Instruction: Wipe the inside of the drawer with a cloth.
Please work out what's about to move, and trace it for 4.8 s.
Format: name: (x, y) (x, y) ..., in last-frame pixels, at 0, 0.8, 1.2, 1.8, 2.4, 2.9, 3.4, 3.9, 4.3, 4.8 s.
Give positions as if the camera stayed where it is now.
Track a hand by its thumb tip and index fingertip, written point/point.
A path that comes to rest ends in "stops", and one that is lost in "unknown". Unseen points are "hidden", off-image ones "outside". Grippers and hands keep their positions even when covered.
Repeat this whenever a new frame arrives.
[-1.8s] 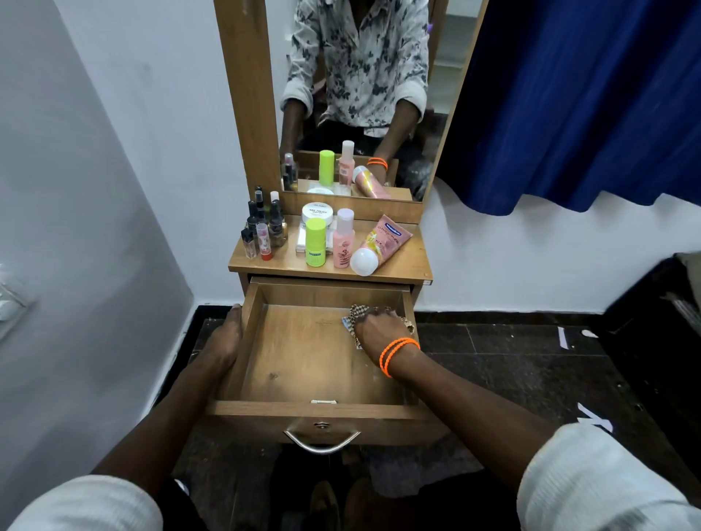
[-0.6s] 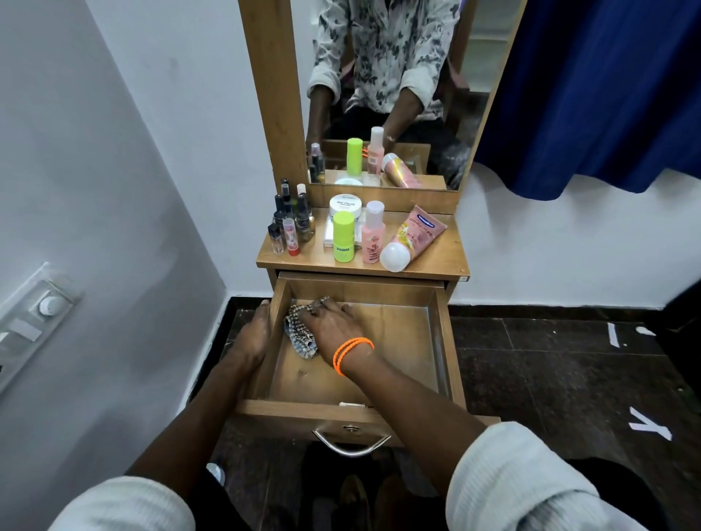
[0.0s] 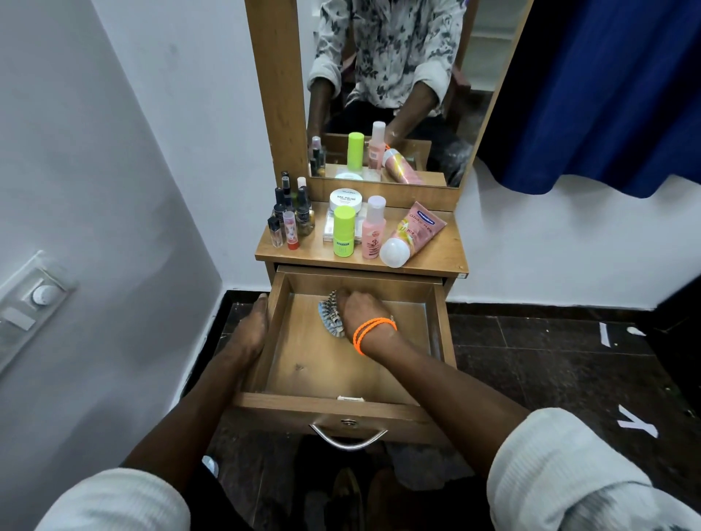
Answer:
checkered cloth: (331, 313) (359, 357) (381, 316) (383, 376) (393, 364) (375, 308) (384, 316) (381, 313) (382, 353) (387, 330)
right hand: (354, 301)/(346, 295) (381, 364)/(382, 357) (397, 314)/(393, 313) (414, 365)/(414, 366) (415, 357)/(411, 349) (409, 300)/(413, 310) (398, 319)/(392, 324) (398, 313)/(393, 316) (409, 354)/(406, 350) (428, 319)/(430, 328)

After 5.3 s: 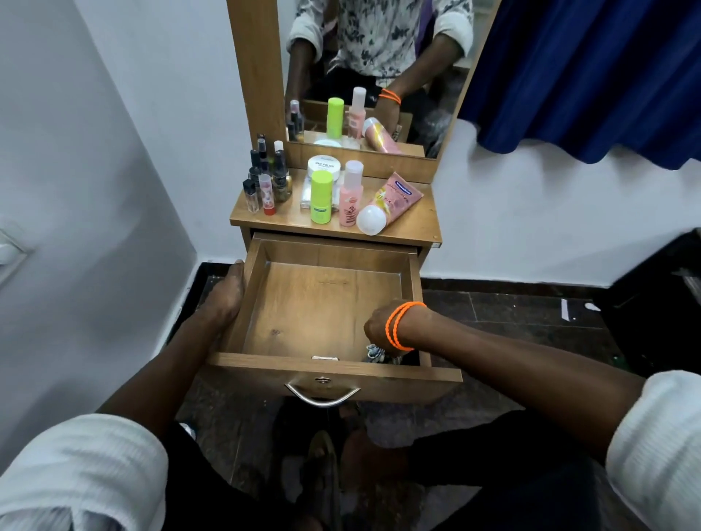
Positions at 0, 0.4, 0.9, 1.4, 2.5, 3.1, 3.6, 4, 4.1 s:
checkered cloth: (376, 353) (424, 318) (325, 306) (365, 345) (376, 305) (401, 346) (401, 307) (438, 308) (450, 310)
left hand: (238, 257)/(261, 279) (238, 260)/(261, 280) (242, 261)/(263, 281) (241, 260)/(264, 281) (239, 258)/(262, 277) (237, 258)/(261, 279) (319, 256)/(303, 243) (419, 309)/(426, 237) (425, 296)/(438, 247)
right hand: (391, 335)/(394, 336) (399, 297)/(399, 293) (337, 291)/(335, 295) (377, 325)/(376, 326) (380, 289)/(386, 290) (406, 324)/(411, 324) (446, 285)/(457, 299) unknown

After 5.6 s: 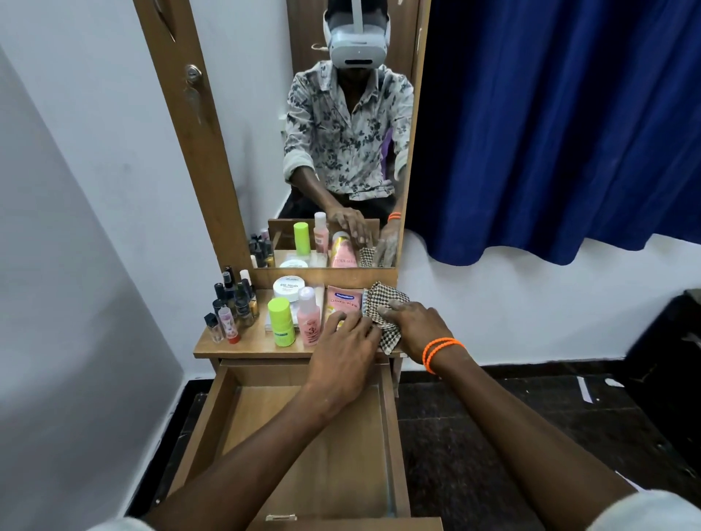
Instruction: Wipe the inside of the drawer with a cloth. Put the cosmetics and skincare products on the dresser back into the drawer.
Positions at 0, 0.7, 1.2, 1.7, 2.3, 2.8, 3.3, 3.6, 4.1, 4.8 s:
pink Vaseline tube: (343, 305) (339, 320) (335, 322) (355, 344) (346, 443) (351, 457) (351, 443) (339, 455) (325, 496) (325, 496)
pink bottle with pale cap: (309, 315) (309, 315) (309, 315) (309, 315) (309, 315) (309, 315) (309, 315) (309, 315) (306, 316) (319, 375)
left hand: (370, 354)/(375, 327) (341, 344)/(331, 344) (333, 331)/(332, 342) (356, 360)/(347, 366) (352, 465)/(350, 467) (340, 461)/(354, 453) (342, 436)/(351, 408) (325, 406)/(328, 404) (307, 354)/(312, 358) (300, 386)/(301, 370)
right hand: (398, 333)/(378, 307) (381, 341)/(375, 302) (334, 330)/(344, 334) (355, 359)/(363, 349) (360, 467)/(359, 432) (353, 481)/(355, 451) (362, 473)/(358, 443) (336, 446)/(342, 413) (302, 314)/(294, 281) (334, 371)/(347, 359)

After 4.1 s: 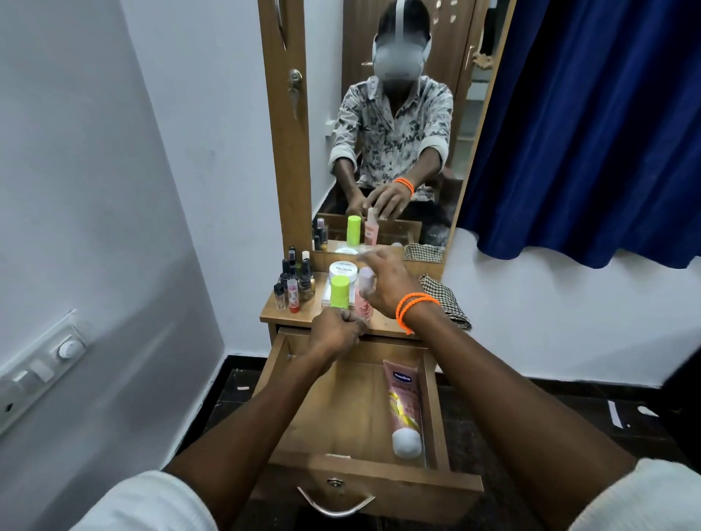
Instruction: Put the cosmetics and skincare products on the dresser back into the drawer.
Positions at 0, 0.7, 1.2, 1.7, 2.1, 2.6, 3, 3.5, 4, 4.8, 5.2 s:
pink bottle with pale cap: (365, 293) (377, 341) (366, 437) (373, 451) (380, 454) stops
lime green roll-on bottle: (340, 292) (340, 292) (340, 292) (340, 292) (340, 292) (340, 292) (340, 298) (333, 319) (294, 398) (259, 431) (266, 435)
left hand: (362, 327)/(367, 331) (358, 352)/(358, 340) (338, 443)/(345, 426) (355, 452)/(358, 443) (360, 457)/(365, 448) (344, 343)/(339, 350) (340, 299)/(326, 275) (329, 314)/(329, 300) (291, 398)/(293, 374) (238, 438)/(260, 417) (285, 363)/(292, 350)
right hand: (364, 289)/(359, 260) (392, 339)/(403, 332) (389, 453)/(385, 435) (391, 457)/(389, 438) (390, 447)/(385, 437) (363, 359)/(362, 360) (350, 308)/(357, 284) (336, 329)/(339, 313) (290, 409)/(301, 385) (259, 447)/(268, 425) (309, 379)/(310, 370)

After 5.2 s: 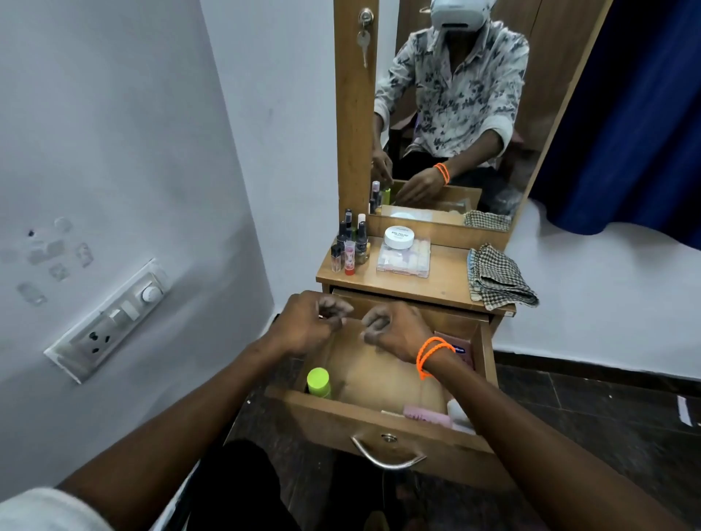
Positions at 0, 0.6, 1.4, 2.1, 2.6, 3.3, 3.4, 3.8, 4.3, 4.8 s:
round white jar: (399, 238) (402, 233) (412, 231) (400, 297) (379, 367) (384, 397) stops
left hand: (342, 322)/(350, 310) (409, 239)/(396, 230) (413, 230)/(402, 226) (392, 295)/(385, 289) (370, 367)/(371, 357) (371, 393)/(379, 377) (370, 395)/(379, 379) (376, 384)/(381, 371) (408, 281)/(398, 275) (396, 266)/(404, 271)
right hand: (365, 339)/(366, 331) (414, 246)/(412, 241) (425, 240)/(417, 230) (414, 285)/(420, 289) (387, 363)/(391, 357) (389, 389)/(391, 383) (386, 395)/(390, 390) (389, 382)/(392, 380) (427, 281)/(428, 271) (428, 272)/(428, 271)

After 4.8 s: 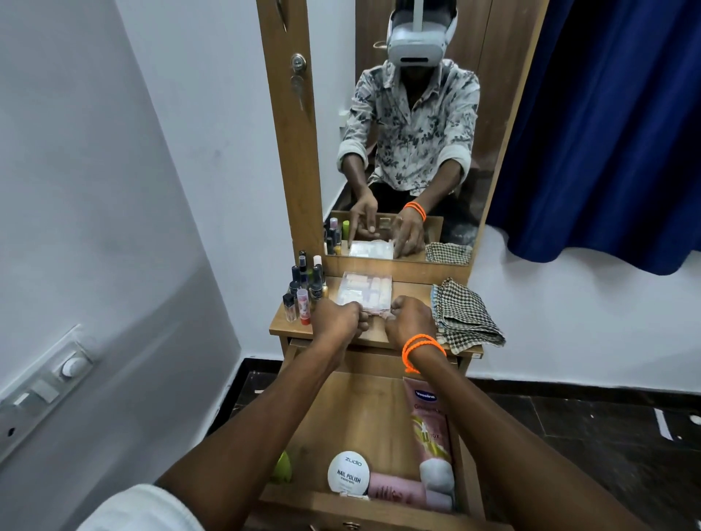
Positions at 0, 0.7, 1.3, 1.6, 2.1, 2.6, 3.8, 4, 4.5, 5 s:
flat clear plastic box: (365, 293) (379, 314) (369, 406) (370, 420) (374, 412) stops
pink lip balm with red base: (303, 307) (303, 307) (303, 307) (303, 307) (303, 307) (303, 307) (303, 307) (303, 307) (305, 310) (317, 340)
small clear vial with black cap: (290, 308) (290, 308) (290, 308) (290, 308) (290, 308) (290, 308) (290, 308) (290, 308) (290, 313) (303, 348)
left hand: (355, 312)/(363, 317) (350, 319)/(346, 327) (348, 425)/(341, 419) (351, 430)/(341, 425) (354, 418)/(345, 419) (365, 423)/(347, 408) (296, 313)/(296, 311) (287, 295)/(281, 283) (292, 305)/(286, 300) (301, 341)/(301, 333)
right hand: (390, 315)/(389, 313) (399, 328)/(408, 325) (396, 429)/(409, 417) (390, 441)/(401, 428) (402, 428)/(402, 426) (419, 420)/(409, 397) (337, 347)/(331, 342) (322, 305)/(313, 303) (299, 303)/(303, 301) (317, 331)/(321, 331)

